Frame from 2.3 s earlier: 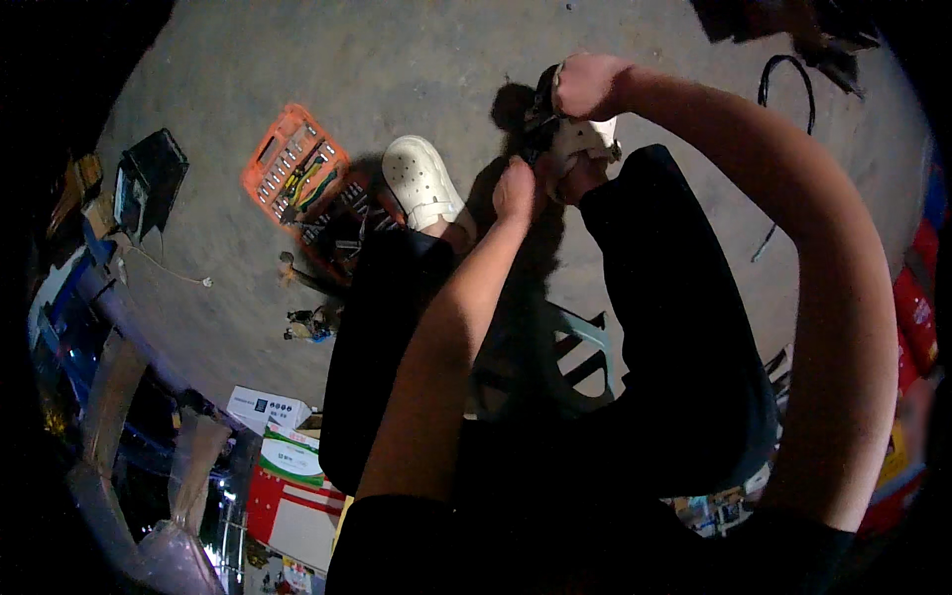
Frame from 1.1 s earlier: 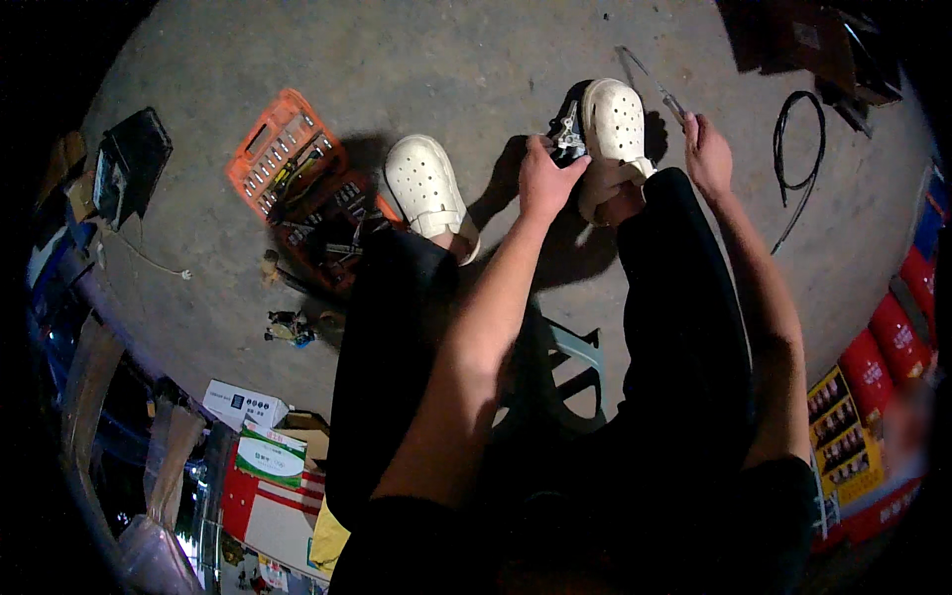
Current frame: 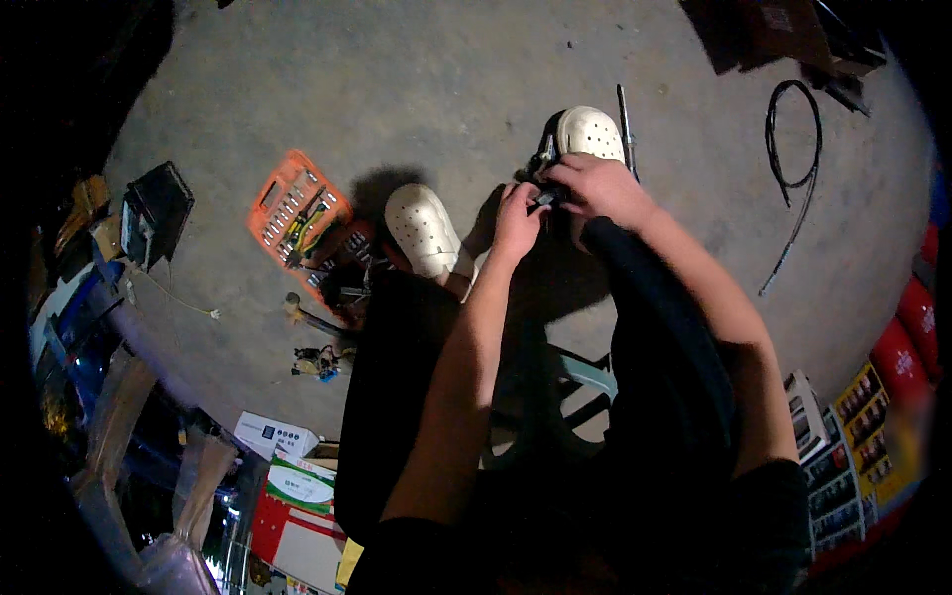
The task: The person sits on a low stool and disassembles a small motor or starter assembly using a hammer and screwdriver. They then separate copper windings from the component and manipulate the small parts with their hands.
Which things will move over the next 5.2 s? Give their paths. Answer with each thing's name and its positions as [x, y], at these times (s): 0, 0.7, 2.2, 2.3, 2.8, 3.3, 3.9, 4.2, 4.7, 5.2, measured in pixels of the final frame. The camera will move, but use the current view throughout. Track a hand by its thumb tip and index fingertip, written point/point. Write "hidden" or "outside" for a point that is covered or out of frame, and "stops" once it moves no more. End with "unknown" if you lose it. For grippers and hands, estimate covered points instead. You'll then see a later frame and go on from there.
small gray metal motor part: [544, 196] [546, 194] outside outside [510, 551] [476, 517] [419, 518] [364, 517] [282, 441] [379, 511]
left hand: [547, 207]/[534, 192] [555, 214]/[538, 208] outside outside [484, 540]/[496, 531] [467, 517]/[477, 511] [394, 520]/[404, 510] [340, 521]/[346, 510] [268, 440]/[274, 416] [349, 498]/[358, 479]
right hand: [571, 202]/[555, 175] [570, 207]/[567, 197] outside outside [526, 566]/[523, 567] outside outside outside [289, 590]/[274, 578] unknown

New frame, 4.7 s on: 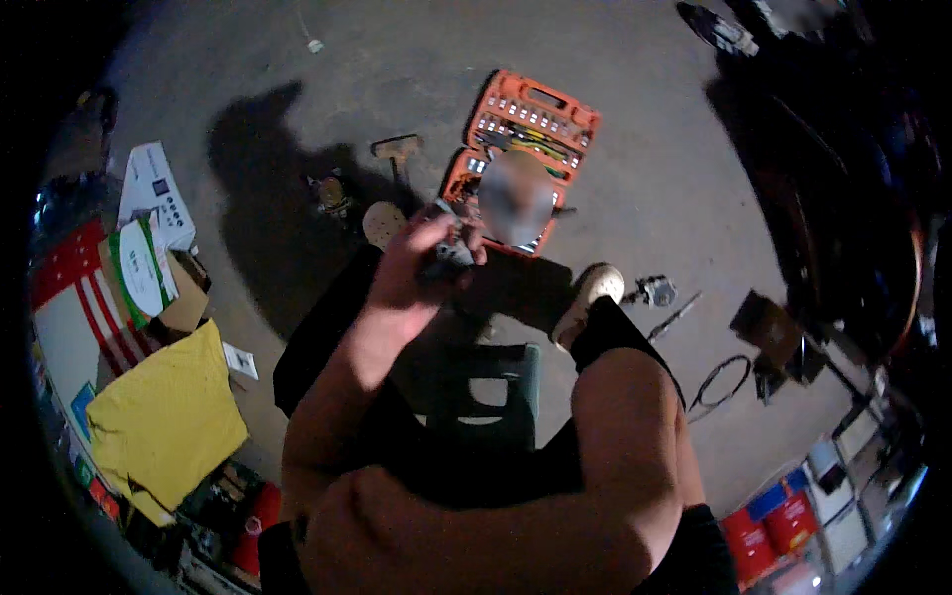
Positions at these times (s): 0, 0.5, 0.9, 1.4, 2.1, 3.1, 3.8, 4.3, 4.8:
small gray metal motor part: [449, 245] [543, 401] outside [179, 586] [185, 568] [204, 564] [166, 521] [126, 473] [119, 464]
left hand: [448, 228]/[469, 219] [544, 372]/[549, 359] outside [164, 576]/[158, 560] [182, 568]/[180, 560] [202, 563]/[201, 560] [164, 522]/[163, 519] [124, 473]/[123, 468] [116, 461]/[116, 458]

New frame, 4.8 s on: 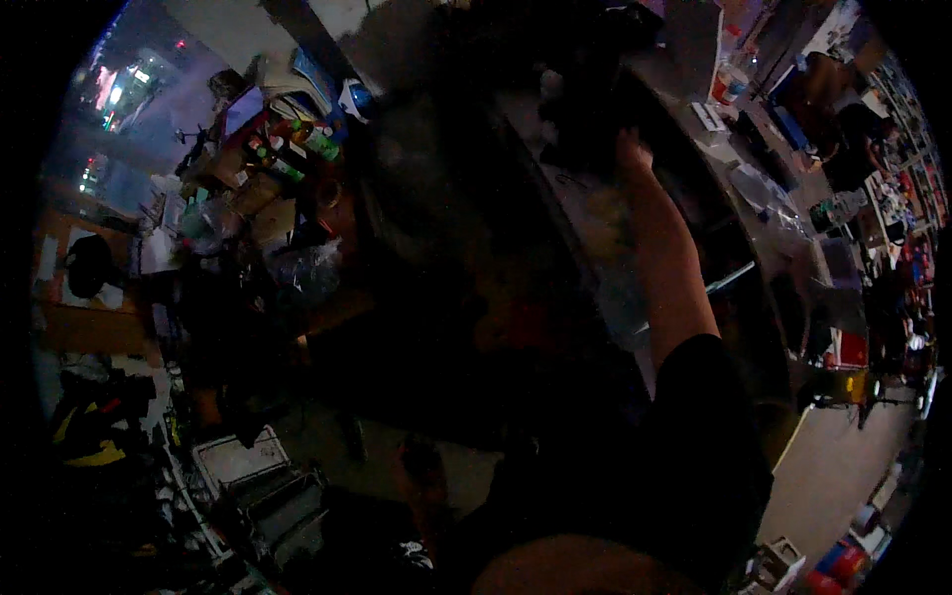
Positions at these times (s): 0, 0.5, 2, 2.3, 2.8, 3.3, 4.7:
small gray metal motor part: [421, 461] [435, 417] [779, 542] [819, 494] [872, 408] [896, 351] [871, 322]
clear plastic jar of copper scraps: hidden [643, 116] [785, 581] [806, 539] [831, 490] [876, 399] [849, 329]
left hand: [395, 449]/[405, 441] [416, 401]/[428, 396] [791, 533]/[788, 533] [827, 484]/[826, 487] [876, 399]/[875, 401] [898, 344]/[896, 346] [869, 315]/[867, 317]
right hand: [613, 146]/[617, 139] [659, 135]/[658, 118] [768, 592]/[773, 591] [793, 552]/[798, 549] [823, 502]/[825, 503] [871, 410]/[871, 411] [846, 336]/[846, 338]

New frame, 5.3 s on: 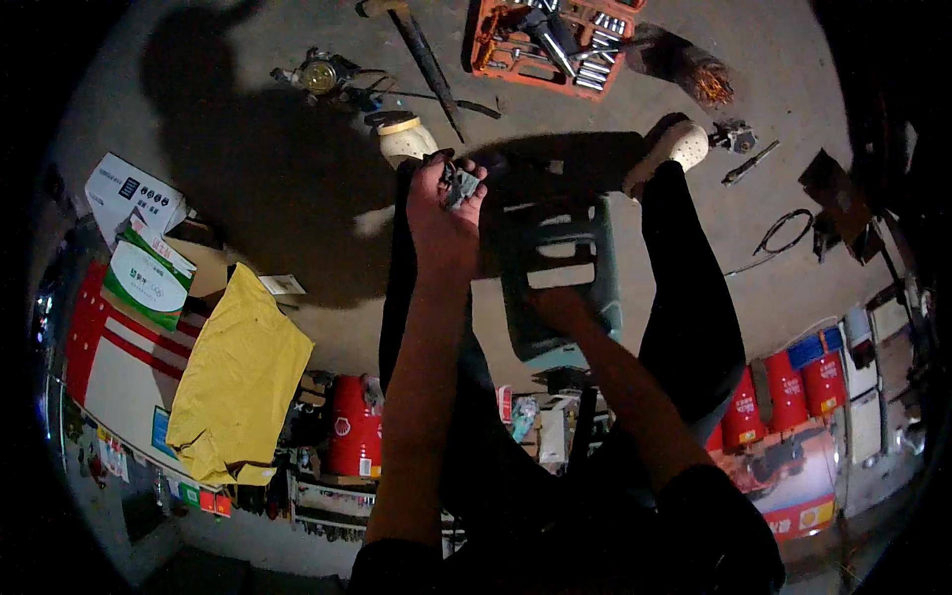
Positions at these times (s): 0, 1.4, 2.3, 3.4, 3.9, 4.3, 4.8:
small gray metal motor part: [458, 183] [554, 563] [546, 550] [506, 519] [458, 496] [471, 492] [527, 481]
left hand: [447, 183]/[444, 160] [534, 565]/[557, 552] [531, 546]/[552, 535] [487, 503]/[514, 491] [426, 477]/[448, 465] [441, 471]/[463, 458] [505, 448]/[523, 427]
right hand: [530, 307]/[542, 303] [563, 526]/[570, 519] [560, 520]/[566, 520] [520, 566]/[514, 574] [540, 551]/[541, 554] [561, 483]/[569, 479] [630, 471]/[639, 466]

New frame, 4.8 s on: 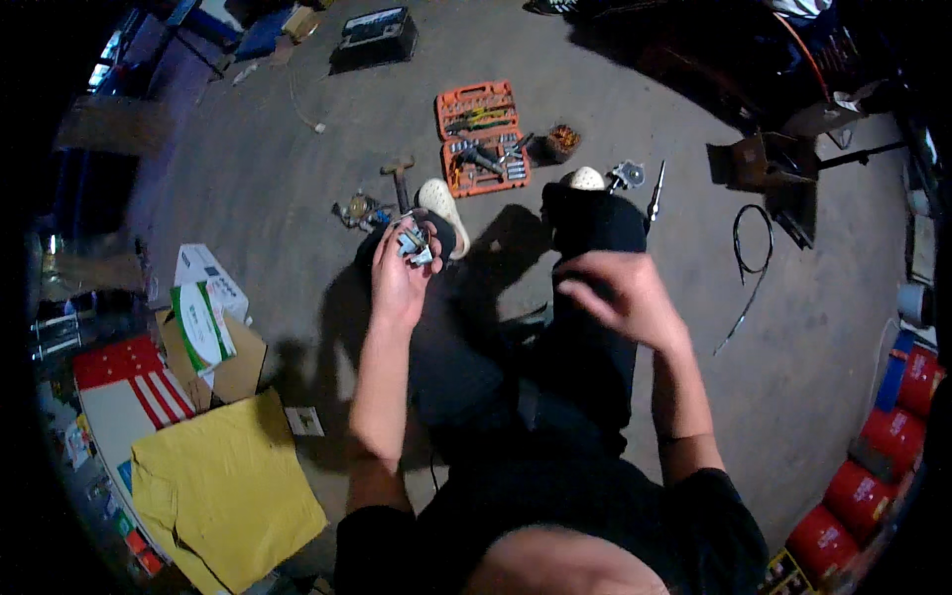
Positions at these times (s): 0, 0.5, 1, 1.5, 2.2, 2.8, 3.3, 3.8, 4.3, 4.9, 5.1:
small gray metal motor part: [415, 242] [504, 180] [505, 210] [505, 212] [498, 192] [498, 192] [498, 192] [498, 192] [498, 192] [498, 192] hidden
loose tangle of copper wire: hidden [563, 136] [569, 137] [596, 138] [577, 131] stops
twisted copper winding bundle: hidden [457, 166] [457, 166] [457, 166] [457, 166] [457, 166] [457, 166] [457, 166] [451, 153] [442, 147] [461, 139]
small dark wire coil: hidden [587, 150] [584, 136] [592, 137] [603, 140] [618, 150] [598, 146] [485, 208] [496, 213] [498, 201] [496, 166]
left hand: [402, 218]/[420, 219] [510, 194]/[506, 184] [509, 225]/[508, 216] [507, 221]/[507, 215] [500, 203]/[494, 193] [467, 188]/[453, 182] [461, 176]/[453, 176] [450, 174]/[439, 173] [458, 165]/[446, 165] [449, 156]/[448, 159] [465, 151]/[462, 155]
right hand: [569, 287]/[571, 269] [580, 153]/[586, 149] [577, 141]/[581, 134] [601, 138]/[603, 137] [599, 143]/[599, 141] [610, 149]/[613, 150] [592, 148]/[594, 147] [485, 210]/[487, 207] [492, 215]/[495, 213] [493, 203]/[496, 202] [491, 175]/[495, 170]

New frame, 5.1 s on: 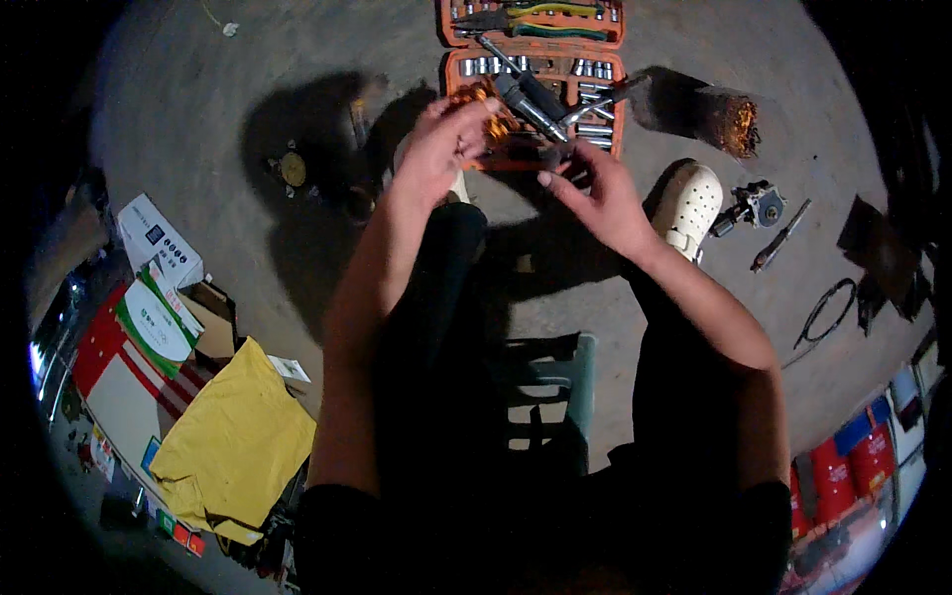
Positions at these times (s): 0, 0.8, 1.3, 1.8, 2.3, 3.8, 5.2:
twisted copper winding bundle: [482, 109] [580, 173] [574, 179] [584, 185] [563, 171] [582, 197] [613, 160]
small dark wire coil: [558, 156] [615, 185] [615, 185] [619, 163] hidden hidden hidden
left hand: [489, 103]/[481, 110] [582, 186]/[590, 154] [595, 207]/[595, 182] [607, 211]/[613, 184] [599, 197]/[584, 163] [609, 183]/[608, 198] [604, 162]/[604, 151]
right hand: [545, 181]/[553, 159] [596, 209]/[614, 202] [592, 212]/[604, 175] [632, 141]/[619, 163] [600, 167]/[590, 165] [612, 177]/[591, 173] [653, 180]/[645, 164]

